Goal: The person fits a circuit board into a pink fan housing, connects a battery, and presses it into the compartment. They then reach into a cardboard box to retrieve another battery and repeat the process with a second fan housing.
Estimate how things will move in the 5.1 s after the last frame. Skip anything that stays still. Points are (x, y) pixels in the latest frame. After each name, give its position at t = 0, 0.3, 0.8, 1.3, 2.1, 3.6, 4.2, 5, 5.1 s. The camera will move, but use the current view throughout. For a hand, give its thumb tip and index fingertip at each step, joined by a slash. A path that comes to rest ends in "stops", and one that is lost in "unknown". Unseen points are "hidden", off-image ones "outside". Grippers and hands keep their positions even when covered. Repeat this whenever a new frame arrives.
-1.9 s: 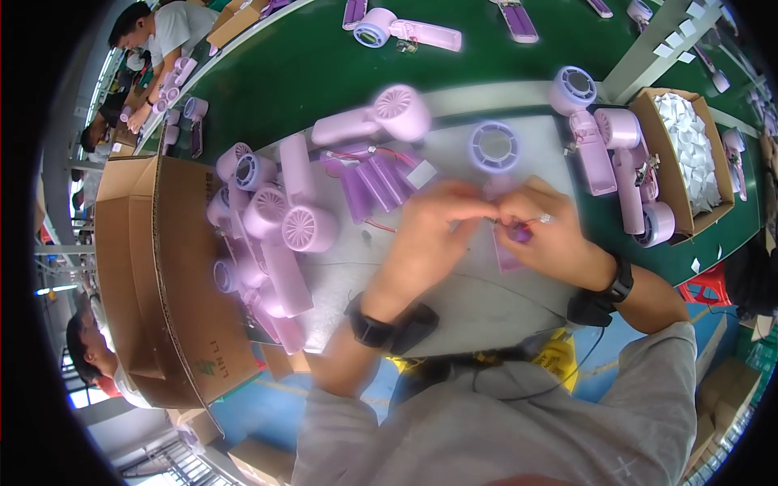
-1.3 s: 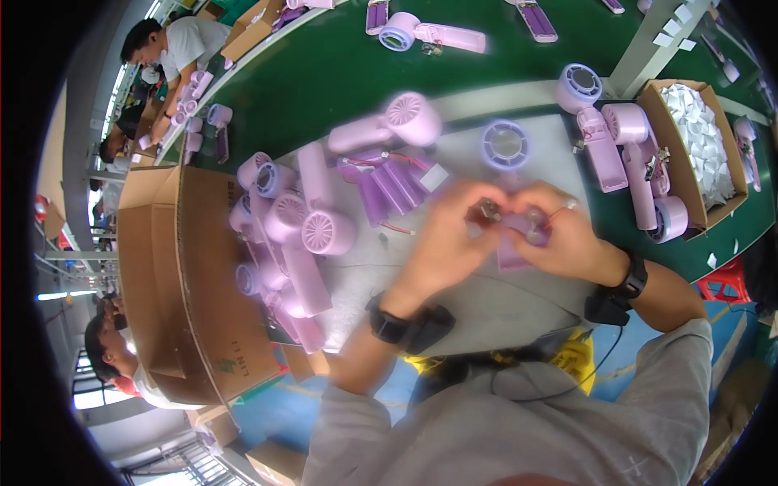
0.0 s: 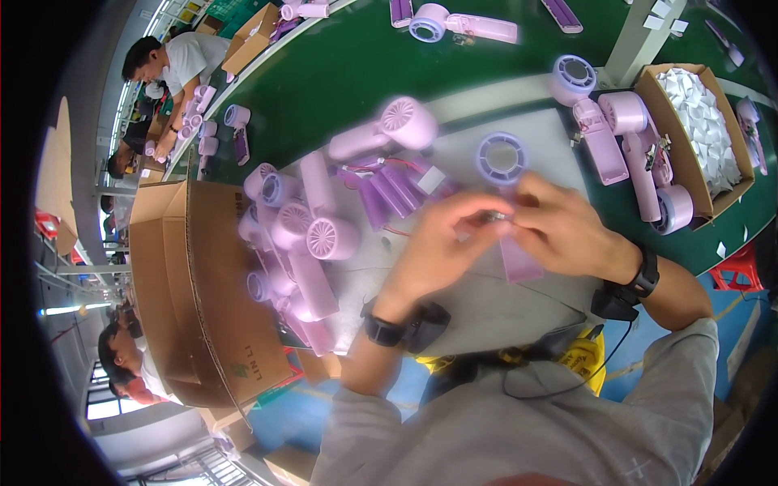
small green circuit board: (496, 217) (492, 218) (485, 218) (488, 216) (498, 209) (513, 199) (509, 201) stops
left hand: (505, 225)/(504, 215) (499, 220)/(497, 218) (493, 236)/(495, 211) (495, 233)/(493, 207) (495, 230)/(501, 196) (489, 218)/(498, 194) (498, 221)/(496, 192) (502, 224)/(499, 196) (504, 223)/(502, 195)
right hand: (517, 229)/(519, 224) (515, 225)/(514, 212) (516, 225)/(513, 219) (518, 226)/(511, 219) (515, 227)/(516, 223) (515, 216)/(511, 187) (522, 208)/(515, 190) (528, 214)/(511, 193) (528, 214)/(511, 193)

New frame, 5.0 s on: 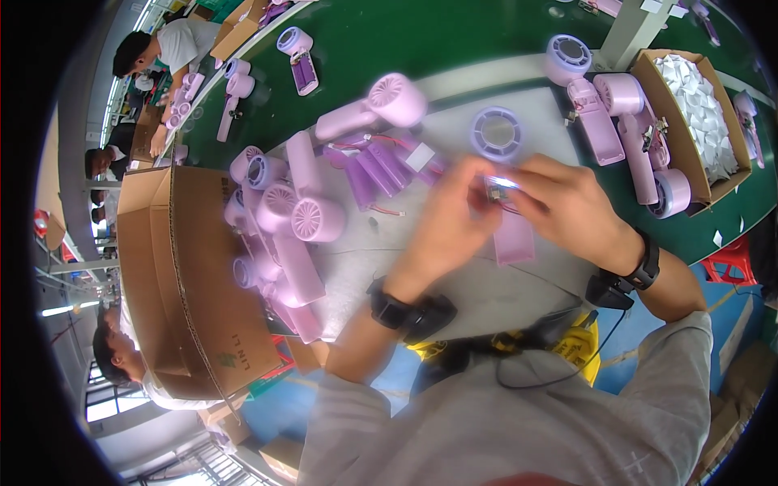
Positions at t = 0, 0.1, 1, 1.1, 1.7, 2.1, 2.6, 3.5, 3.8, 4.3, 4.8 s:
pink fan housing: (596, 4) (596, 4) hidden hidden hidden (551, 23) (600, 170) (580, 175) stops
purple battery pack: hidden hidden (553, 214) (553, 214) (553, 214) (553, 214) (553, 214) (554, 206) (555, 207) (573, 205) (575, 214)
small green circuit board: (500, 187) (499, 187) (523, 192) hidden hidden hidden (525, 182) (513, 181) (518, 183) stops
left hand: (494, 207)/(491, 178) (496, 206)/(494, 177) (509, 195)/(531, 183) (516, 191)/(536, 181) (561, 187)/(577, 182) (537, 186)/(553, 177) (519, 195)/(540, 173) (507, 197)/(529, 173) (509, 198)/(531, 171) (515, 195)/(535, 168) (518, 197)/(533, 167)
right hand: (521, 196)/(504, 174) (521, 196)/(504, 174) (518, 2)/outside outside outside outside (578, 135)/(581, 101) (575, 206)/(577, 202) (576, 205)/(579, 199) (714, 122)/(715, 105) (569, 230)/(555, 196)

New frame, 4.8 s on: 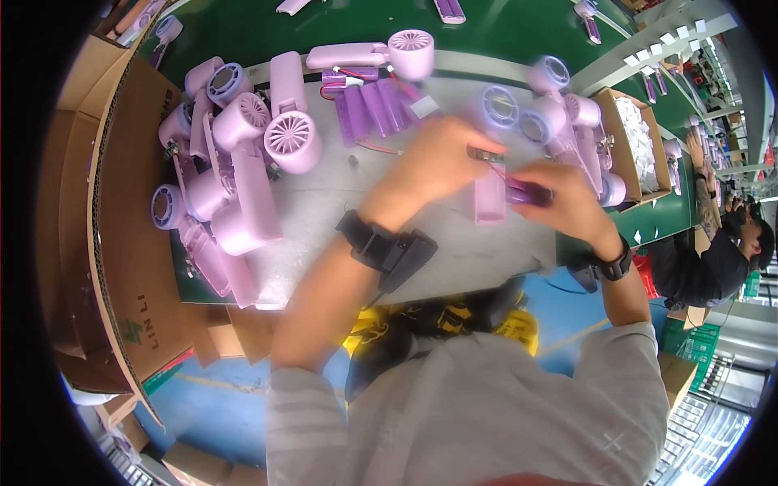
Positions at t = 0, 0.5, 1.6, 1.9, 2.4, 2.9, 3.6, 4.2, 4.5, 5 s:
pink fan housing: (492, 160) (492, 160) (493, 155) (494, 156) (493, 153) (489, 152) (487, 156) (491, 158) (477, 98) (508, 25)
purple battery pack: (529, 192) (541, 205) (496, 200) (496, 198) (494, 196) (485, 194) (478, 199) (492, 198) (499, 124) (500, 42)
left hand: (481, 169)/(498, 146) (486, 171)/(500, 150) (487, 162)/(502, 150) (484, 161)/(502, 149) (486, 160)/(504, 146) (482, 182)/(495, 147) (482, 190)/(494, 148) (492, 188)/(504, 144) (486, 141)/(494, 86) (502, 141)/(501, 91)
right hand: (521, 206)/(514, 174) (549, 246)/(519, 165) (500, 238)/(498, 181) (502, 234)/(499, 184) (496, 225)/(505, 191) (487, 223)/(501, 185) (480, 165)/(488, 159) (501, 219)/(496, 174) (475, 148)/(473, 118) (490, 40)/(496, 20)

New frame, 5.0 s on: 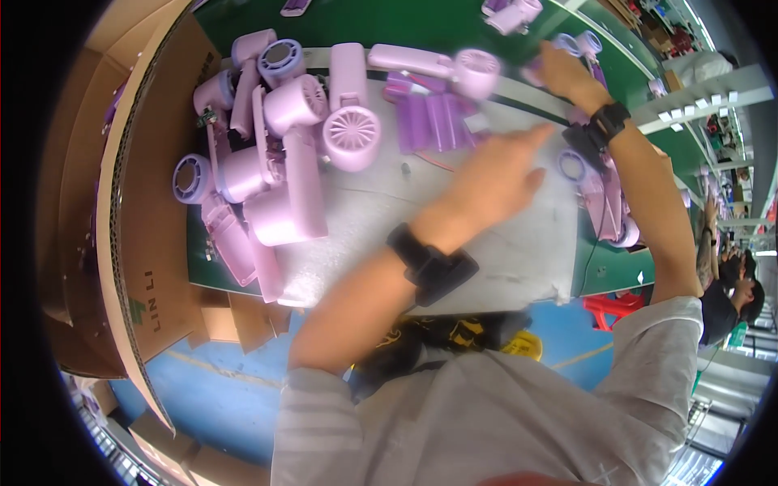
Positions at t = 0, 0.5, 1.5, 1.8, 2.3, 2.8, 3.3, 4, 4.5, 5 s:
pink fan housing: (551, 58) (597, 69) stops
pink fan housing: (591, 192) (591, 192) (525, 185) (523, 190) (526, 191) (528, 181) stops
pink fan housing: (513, 15) (540, 14) hidden hidden hidden (594, 176) stops
purple battery pack: (536, 72) (600, 80) stops
purple battery pack: (473, 122) (473, 122) (473, 122) (473, 122) (608, 135) (548, 183) (536, 200) (527, 209) (535, 201) hidden
small green circuit board: hidden hidden hidden (516, 187) (514, 190) (499, 180) (487, 183) (486, 178) stops
left hand: (538, 172)/(544, 126) (545, 181)/(554, 148) (520, 186)/(530, 162) (520, 193)/(530, 170) (520, 207)/(533, 177) (507, 195)/(504, 163) (493, 196)/(493, 177) (484, 194)/(498, 185) (489, 189)/(510, 176) (486, 191)/(497, 178)
right hand: (531, 69)/(540, 51) (521, 38)/(518, 24) (539, 152)/(524, 126) (457, 93)/(453, 85) (652, 99)/(629, 84) (519, 179)/(522, 170) (514, 201)/(517, 178) (508, 208)/(508, 197) (518, 202)/(510, 186) (524, 195)/(520, 175)

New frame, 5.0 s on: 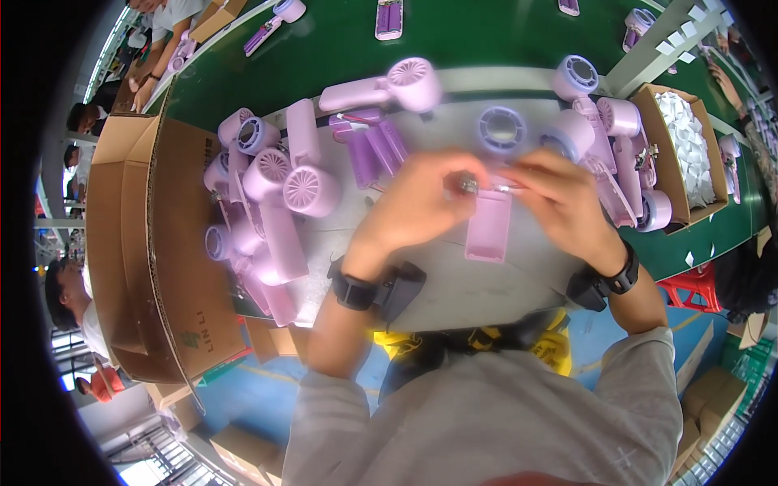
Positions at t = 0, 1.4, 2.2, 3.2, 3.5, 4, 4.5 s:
purple battery pack: hidden (534, 203) (537, 199) (533, 195) (537, 192) (539, 188) (543, 182)
small green circuit board: (468, 186) (472, 183) (476, 180) (501, 178) (505, 178) stops
left hand: (474, 198)/(484, 182) (476, 206)/(491, 174) (479, 202)/(487, 170) (479, 193)/(490, 164) (481, 191)/(490, 169) stops
right hand: (516, 195)/(504, 174) (501, 201)/(501, 191) (503, 201)/(502, 193) (502, 193)/(507, 160) (504, 191)/(506, 159) (506, 189)/(511, 161) (512, 182)/(513, 161)

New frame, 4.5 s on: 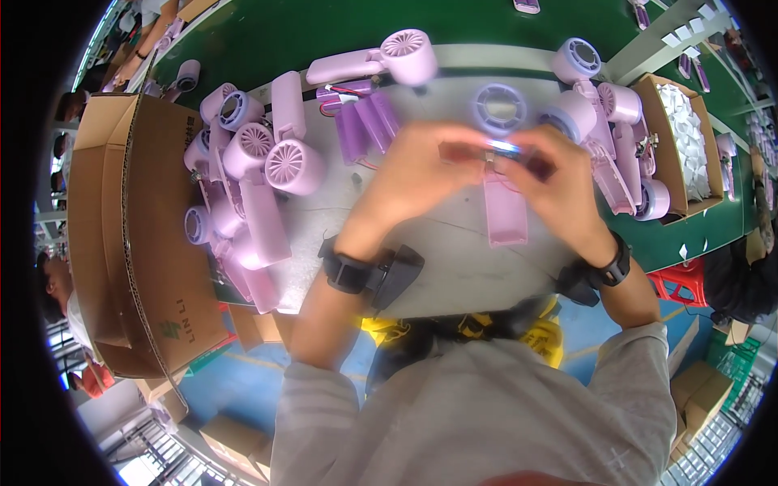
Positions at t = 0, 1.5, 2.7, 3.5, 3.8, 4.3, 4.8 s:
purple battery pack: (539, 164) (538, 168) (550, 190) (550, 191) (555, 198) (558, 187) (563, 219)
small green circuit board: (501, 153) (499, 169) (511, 161) (511, 160) (508, 161) (509, 158) (515, 160)
left hand: (478, 168)/(488, 146) (482, 170)/(510, 154) (503, 175)/(523, 151) (504, 171)/(524, 146) (501, 173)/(521, 148) (505, 171)/(522, 146) (513, 174)/(528, 147)
right hand: (506, 163)/(508, 141) (513, 177)/(517, 154) (561, 207)/(562, 204) (562, 201)/(564, 186) (603, 191)/(604, 173) (562, 197)/(560, 159) (559, 215)/(542, 193)

